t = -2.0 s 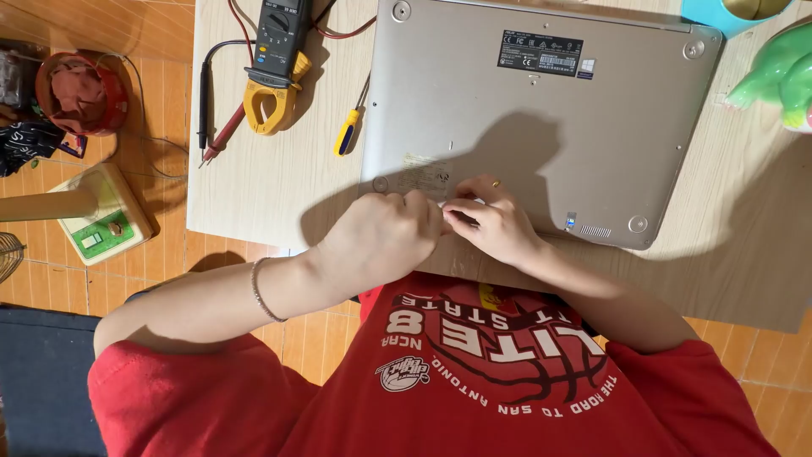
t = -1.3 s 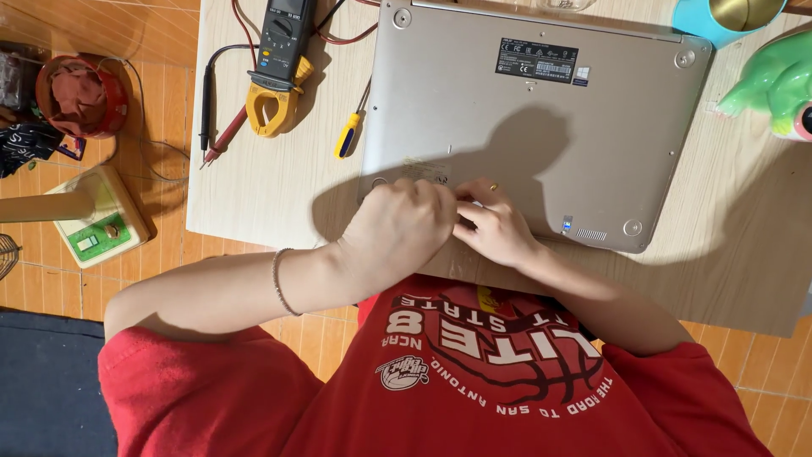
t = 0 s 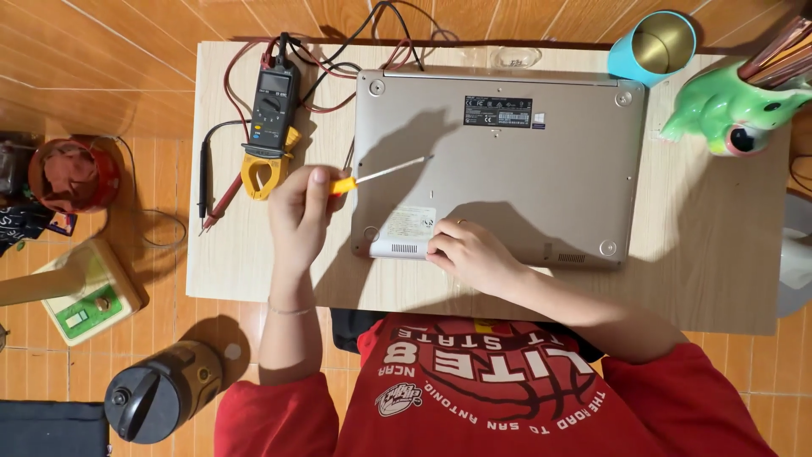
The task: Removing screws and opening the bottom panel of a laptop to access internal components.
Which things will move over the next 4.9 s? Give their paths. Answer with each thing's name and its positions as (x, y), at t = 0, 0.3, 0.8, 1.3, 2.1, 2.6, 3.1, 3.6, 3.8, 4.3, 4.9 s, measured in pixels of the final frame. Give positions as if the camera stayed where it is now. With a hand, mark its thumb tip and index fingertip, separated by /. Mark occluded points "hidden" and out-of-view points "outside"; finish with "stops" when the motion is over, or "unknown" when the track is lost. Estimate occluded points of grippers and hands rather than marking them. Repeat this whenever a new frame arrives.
yellow and red screwdriver: (360, 180) (377, 141) (375, 145) (371, 144) (360, 139) (360, 141) (359, 138) (485, 238) (504, 235) hidden hidden
left hand: (320, 169)/(344, 179) (343, 133)/(368, 144) (345, 139)/(368, 149) (340, 137)/(365, 148) (327, 136)/(354, 145) (329, 137)/(355, 146) (334, 139)/(355, 142) (467, 243)/(484, 234) (483, 248)/(504, 236) (559, 242)/(573, 243) (610, 291)/(609, 281)
right hand: (430, 260)/(437, 254) (436, 259)/(442, 255) (436, 263)/(441, 259) (432, 263)/(439, 261) (527, 62)/(531, 55) (520, 68)/(523, 59) (538, 68)/(538, 59) (577, 216)/(582, 210) (584, 234)/(590, 228) (618, 259)/(622, 245) (622, 268)/(618, 254)

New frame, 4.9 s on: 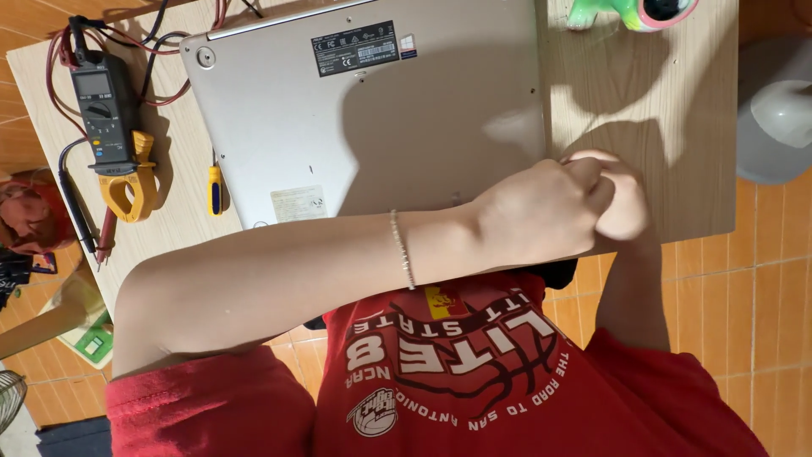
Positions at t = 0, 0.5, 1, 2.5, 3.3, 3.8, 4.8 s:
left hand: (547, 231)/(546, 219) (576, 196)/(591, 184) (600, 207)/(598, 204) (588, 200)/(587, 196) (569, 222)/(580, 199) (574, 217)/(585, 193) (556, 205)/(564, 193)
right hand: (572, 188)/(564, 174) (534, 46)/(535, 31) (536, 33)/(537, 21) (538, 36)/(537, 24) (540, 37)/(541, 24) (540, 37)/(541, 24) (560, 90)/(560, 72)

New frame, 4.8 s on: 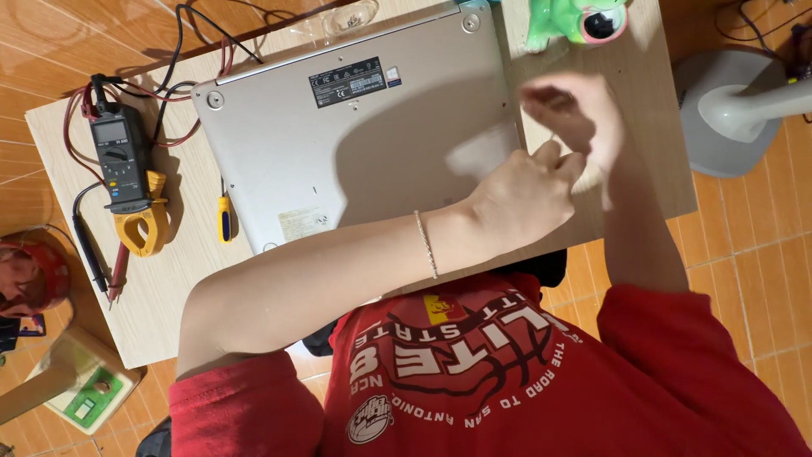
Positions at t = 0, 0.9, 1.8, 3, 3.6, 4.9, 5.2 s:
yellow and red screwdriver: hidden (316, 179) (295, 154) (310, 160) (449, 196) hidden hidden
left hand: (530, 207)/(537, 196) (292, 183)/(300, 177) (274, 159)/(286, 153) (289, 160)/(300, 158) (443, 202)/(443, 188) (561, 223)/(552, 227) (572, 209)/(567, 204)
right hand: (525, 106)/(523, 91) (538, 203)/(539, 198) (543, 205)/(545, 197) (550, 208)/(553, 210) (542, 210)/(544, 195) (541, 215)/(557, 199) (545, 205)/(565, 183)

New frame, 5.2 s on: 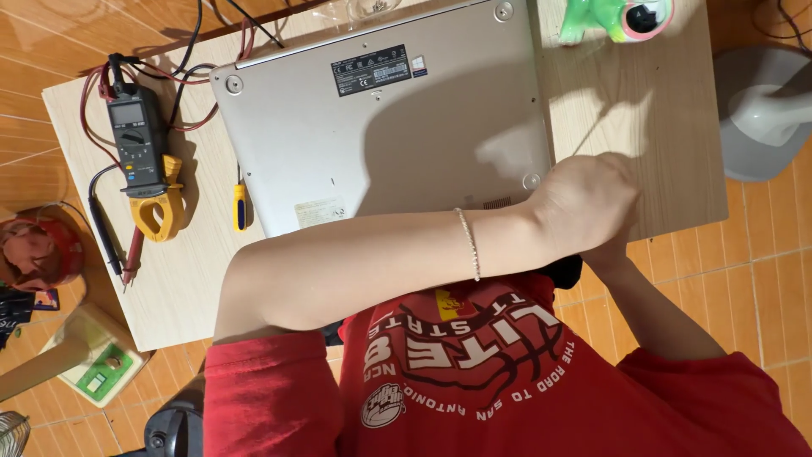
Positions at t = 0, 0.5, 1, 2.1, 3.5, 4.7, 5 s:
yellow and red screwdriver: hidden hidden hidden (233, 150) (311, 82) hidden hidden
left hand: (591, 203)/(585, 197) (557, 229)/(584, 195) (548, 185)/(539, 192) (192, 149)/(227, 153) (305, 88)/(302, 73) outside outside
right hand: (560, 198)/(582, 176) (560, 201)/(584, 175) (563, 198)/(571, 194) (512, 141)/(512, 133) (517, 19)/(514, 8) (486, 28)/outside (490, 38)/(501, 37)

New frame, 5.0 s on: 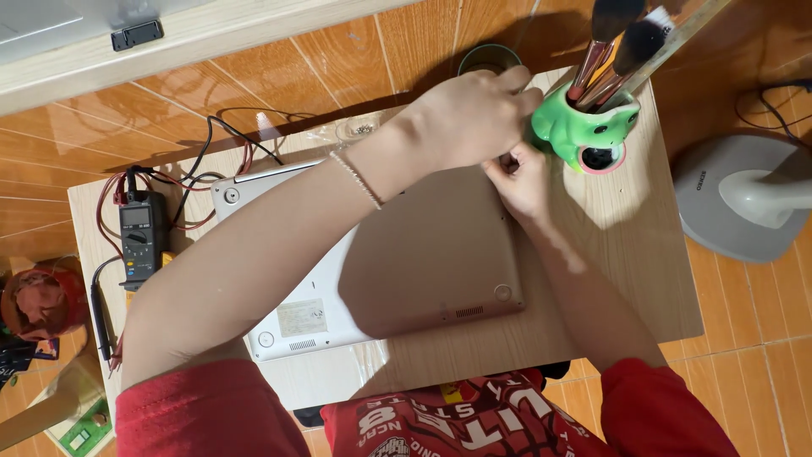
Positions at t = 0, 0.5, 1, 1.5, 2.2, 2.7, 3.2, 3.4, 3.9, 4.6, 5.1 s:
left hand: (488, 137)/(494, 124) (483, 119)/(486, 113) (475, 127)/(476, 119) (488, 125)/(485, 118) (523, 122)/(532, 99) (520, 119)/(529, 101) (511, 119)/(522, 101) (520, 99)/(519, 96) (513, 112)/(517, 108) (507, 119)/(512, 114) (514, 119)/(529, 106)
right hand: (483, 158)/(493, 157) (479, 162)/(491, 137) (479, 161)/(492, 130) (477, 161)/(485, 136) (480, 161)/(485, 157) (482, 161)/(488, 158) (477, 160)/(490, 154) (476, 159)/(491, 151) (477, 164)/(499, 162) (476, 162)/(497, 156) (478, 164)/(495, 151)

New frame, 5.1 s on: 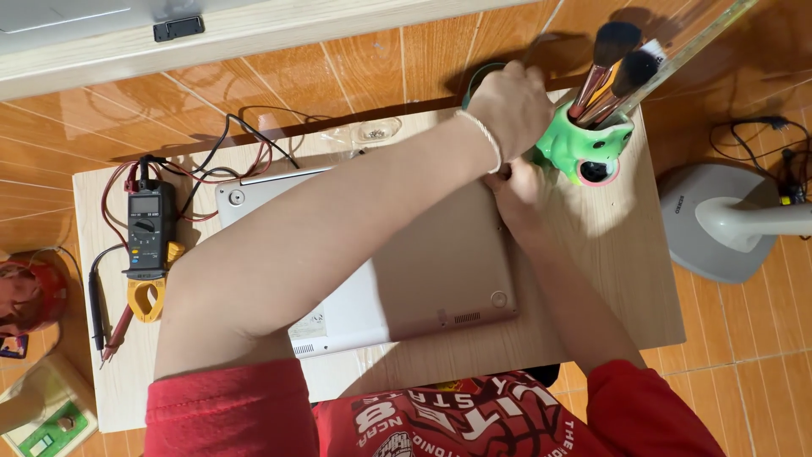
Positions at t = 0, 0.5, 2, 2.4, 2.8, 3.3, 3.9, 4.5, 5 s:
left hand: (517, 128)/(531, 117) (506, 130)/(518, 112) (518, 120)/(524, 110) (498, 134)/(516, 118) (503, 117)/(503, 115) (507, 119)/(509, 117) (513, 132)/(524, 113) (505, 119)/(507, 113) (509, 109)/(508, 109)

